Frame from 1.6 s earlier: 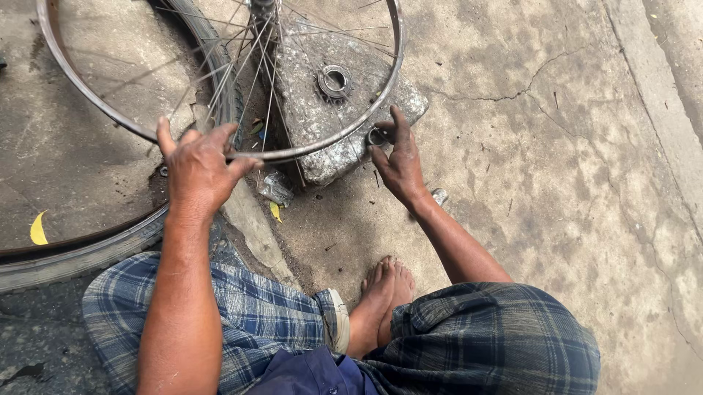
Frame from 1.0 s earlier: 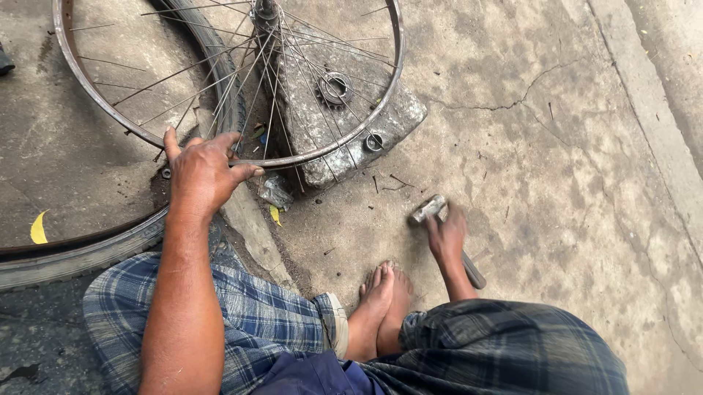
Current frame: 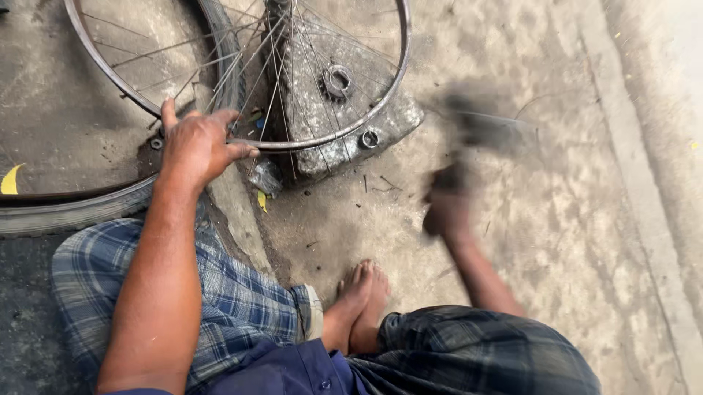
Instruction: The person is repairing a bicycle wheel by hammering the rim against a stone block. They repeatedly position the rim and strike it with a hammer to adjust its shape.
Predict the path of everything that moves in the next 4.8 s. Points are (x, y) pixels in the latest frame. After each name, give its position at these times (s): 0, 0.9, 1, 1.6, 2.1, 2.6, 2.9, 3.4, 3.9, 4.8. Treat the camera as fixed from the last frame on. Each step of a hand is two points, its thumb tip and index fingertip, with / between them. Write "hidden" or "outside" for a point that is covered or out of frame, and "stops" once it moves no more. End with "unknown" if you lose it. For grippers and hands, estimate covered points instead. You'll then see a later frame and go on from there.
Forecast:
spoked bicycle wheel without tire: (253, 16) (253, 31) (251, 34) (282, 15) (270, 20) (274, 27) (272, 26) (270, 22) (274, 22) (273, 31)
hammer with dark handle: (461, 159) (426, 254) (430, 252) (442, 232) (442, 232) (442, 232) (442, 232) (442, 232) (442, 232) (443, 256)
small metal ring cup: (369, 139) (369, 139) (369, 139) (376, 238) (402, 214) (380, 148) (375, 148) (373, 160) (379, 159) (379, 146)
left hand: (256, 159)/(237, 122) (261, 158)/(239, 123) (260, 156)/(242, 120) (305, 154)/(278, 113) (302, 167)/(293, 146) (293, 159)/(284, 151) (288, 162)/(281, 155) (290, 158)/(282, 150) (287, 155)/(280, 143) (292, 168)/(277, 159)
right hand: (432, 176)/(432, 171) (425, 270)/(432, 272) (430, 259)/(443, 255) (371, 242)/(376, 231) (393, 220)/(399, 207) (371, 157)/(387, 123) (375, 168)/(384, 146) (363, 170)/(374, 145) (362, 168)/(376, 148) (422, 236)/(442, 230)

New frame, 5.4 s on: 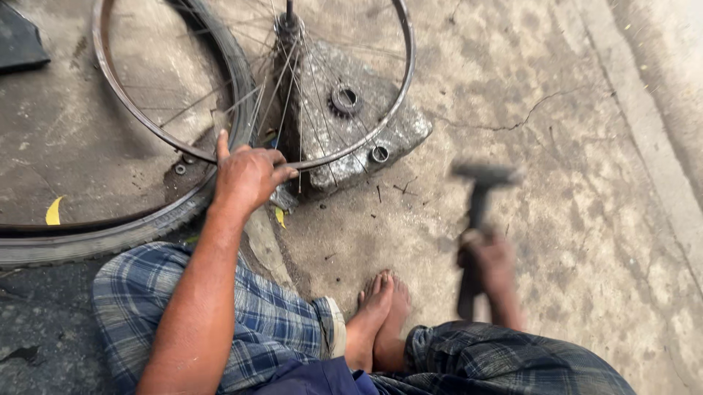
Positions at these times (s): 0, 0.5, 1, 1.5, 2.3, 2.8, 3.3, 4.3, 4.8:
hammer with dark handle: (477, 219) (403, 183) (585, 161) (435, 210) (449, 196) (444, 235) (444, 235) (444, 239) (452, 232)
left hand: (295, 172)/(281, 168) (298, 171)/(284, 164) (298, 166)/(284, 163) (294, 158)/(278, 151) (298, 166)/(282, 160) stops
right hand: (469, 233)/(469, 227) (403, 194)/(409, 179) (530, 188)/(546, 166) (425, 196)/(424, 188) (451, 203)/(444, 198) (427, 202)/(433, 192) (399, 167)/(402, 154) (437, 236)/(461, 229) (451, 239)/(445, 238)

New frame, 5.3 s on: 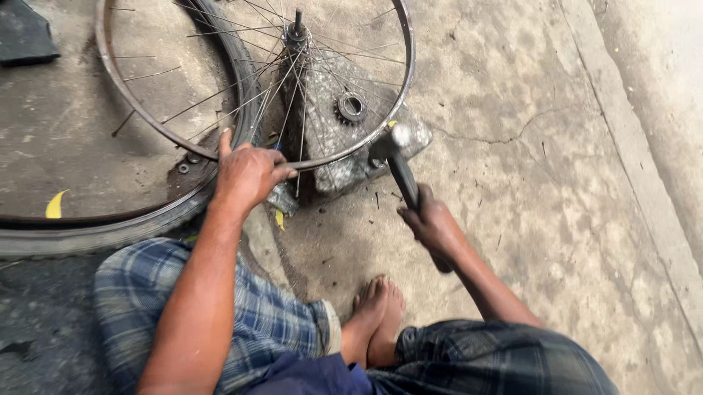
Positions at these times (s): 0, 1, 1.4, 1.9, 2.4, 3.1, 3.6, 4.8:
spoked bicycle wheel without tire: (275, 44) (279, 52) (285, 45) (281, 42) (278, 44) (269, 47) (278, 41) (284, 58)
hammer with dark handle: (406, 184) (420, 191) (436, 237) (434, 247) (449, 230) (436, 187) (430, 245) (448, 228)
small metal ring cup: (376, 160) (376, 160) (376, 160) (376, 160) (376, 160) (376, 160) (376, 160) (426, 191)
left hand: (297, 177)/(281, 166) (299, 170)/(285, 166) (308, 169)/(292, 165) (314, 168)/(297, 165) (317, 172)/(300, 170) (305, 165)/(291, 164) (311, 169)/(297, 167) (307, 180)/(295, 170)
right hand: (410, 208)/(415, 191) (422, 206)/(422, 196) (435, 240)/(433, 237) (429, 250)/(428, 250) (446, 245)/(451, 237) (424, 205)/(428, 191) (427, 248)/(426, 251) (407, 195)/(411, 185)

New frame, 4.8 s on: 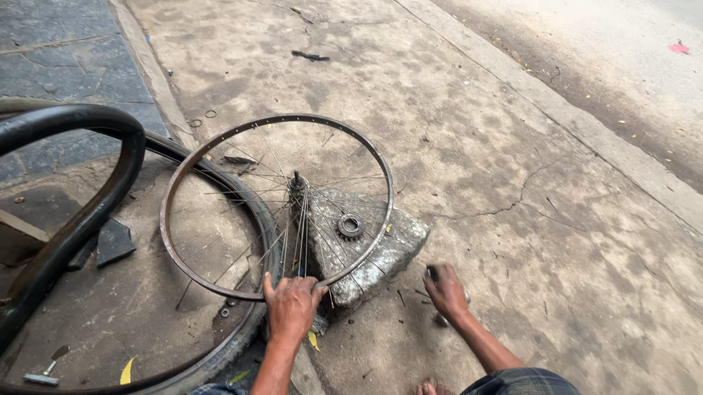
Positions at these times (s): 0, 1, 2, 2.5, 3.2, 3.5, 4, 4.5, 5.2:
spoked bicycle wheel without tire: (286, 200) (277, 186) (277, 210) (265, 190) (265, 196) (274, 202) (265, 191) (277, 199) (277, 194)
hammer with dark handle: (446, 318) (446, 318) (503, 240) (410, 283) (416, 287) (496, 238) (409, 284) (451, 310) (448, 296)
small metal ring cup: (432, 272) (362, 264) stops
left hand: (324, 290)/(314, 283) (319, 280)/(310, 276) (319, 281)/(307, 283) (317, 270)/(305, 273) (318, 274)/(307, 276) (320, 274)/(308, 276) (323, 278)/(312, 276) (330, 270)/(317, 273) (336, 272)/(324, 272)
right hand: (425, 277)/(427, 267) (388, 273)/(399, 239) (524, 295)/(520, 264) (434, 303)/(432, 284) (431, 302)/(432, 291) (506, 280)/(506, 257) (429, 301)/(425, 289) (462, 319)/(461, 313) (465, 322)/(465, 303)

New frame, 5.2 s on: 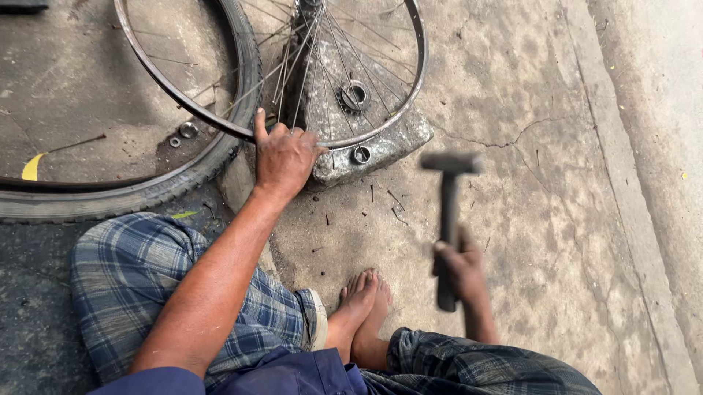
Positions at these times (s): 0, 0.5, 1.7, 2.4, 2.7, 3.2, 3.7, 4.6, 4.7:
spoked bicycle wheel without tire: (288, 22) (295, 19) (293, 23) (296, 20) (299, 27) (296, 21) (301, 19) stops
hammer with dark handle: (448, 214) (417, 188) (426, 244) (424, 231) (424, 231) (424, 231) (424, 231) (445, 224) (462, 208)
right hand: (439, 243)/(442, 227) (408, 223)/(420, 199) (424, 252)/(437, 245) (352, 181)/(365, 151) (363, 174)/(362, 159) (357, 168)/(375, 146) (366, 182)/(393, 163) (432, 230)/(430, 231) (443, 226)/(448, 219)

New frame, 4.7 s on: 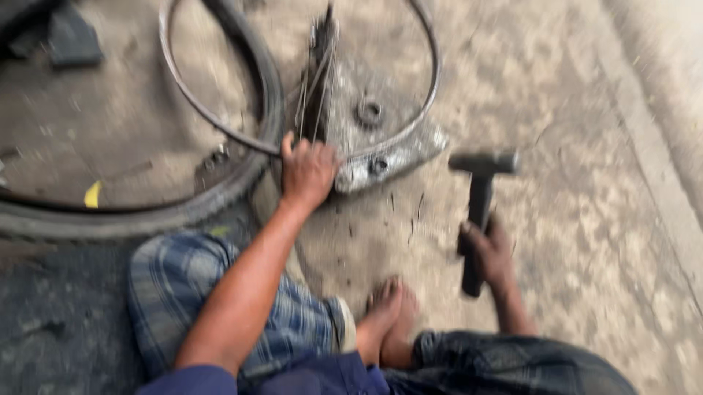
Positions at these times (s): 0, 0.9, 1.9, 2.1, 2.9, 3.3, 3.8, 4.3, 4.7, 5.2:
spoked bicycle wheel without tire: (310, 44) (303, 37) (317, 35) (326, 47) (328, 52) (333, 47) (332, 55) (330, 51) (328, 46) (326, 41)
hammer with dark handle: (479, 208) (421, 197) (439, 252) (444, 257) (454, 233) stops
left hand: (343, 161)/(330, 153) (344, 157)/(331, 153) (341, 156)/(334, 137) (343, 165)/(336, 152) (349, 158)/(339, 153) (345, 162)/(338, 151) (344, 164)/(336, 159) (345, 166)/(334, 162) (340, 161)/(333, 157) (341, 165)/(336, 156)
right hand: (464, 227)/(470, 220) (416, 219)/(425, 200) (432, 253)/(438, 251) (435, 229)/(445, 216) (381, 174)/(389, 174) (386, 177)/(392, 182) (383, 183)/(388, 182) (380, 187)/(390, 187) (376, 181)/(389, 173) (376, 179)/(392, 165)

